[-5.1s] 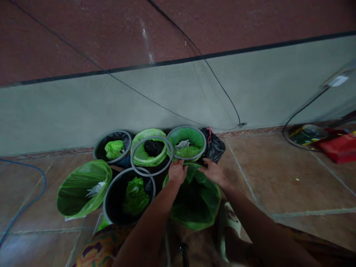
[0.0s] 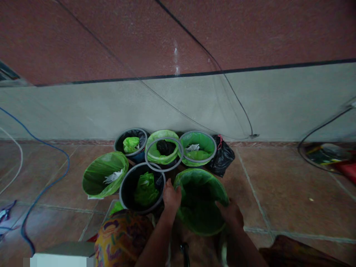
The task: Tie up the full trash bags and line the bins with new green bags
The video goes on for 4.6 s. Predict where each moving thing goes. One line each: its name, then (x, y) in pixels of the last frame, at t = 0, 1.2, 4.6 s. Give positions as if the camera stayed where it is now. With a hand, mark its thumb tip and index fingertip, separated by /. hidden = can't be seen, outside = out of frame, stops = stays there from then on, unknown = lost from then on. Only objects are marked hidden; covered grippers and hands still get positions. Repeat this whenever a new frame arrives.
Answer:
left hand: (177, 186)/(170, 178) (182, 178)/(183, 175) unknown
right hand: (220, 198)/(224, 199) (207, 176)/(207, 174) (179, 157)/(179, 159)

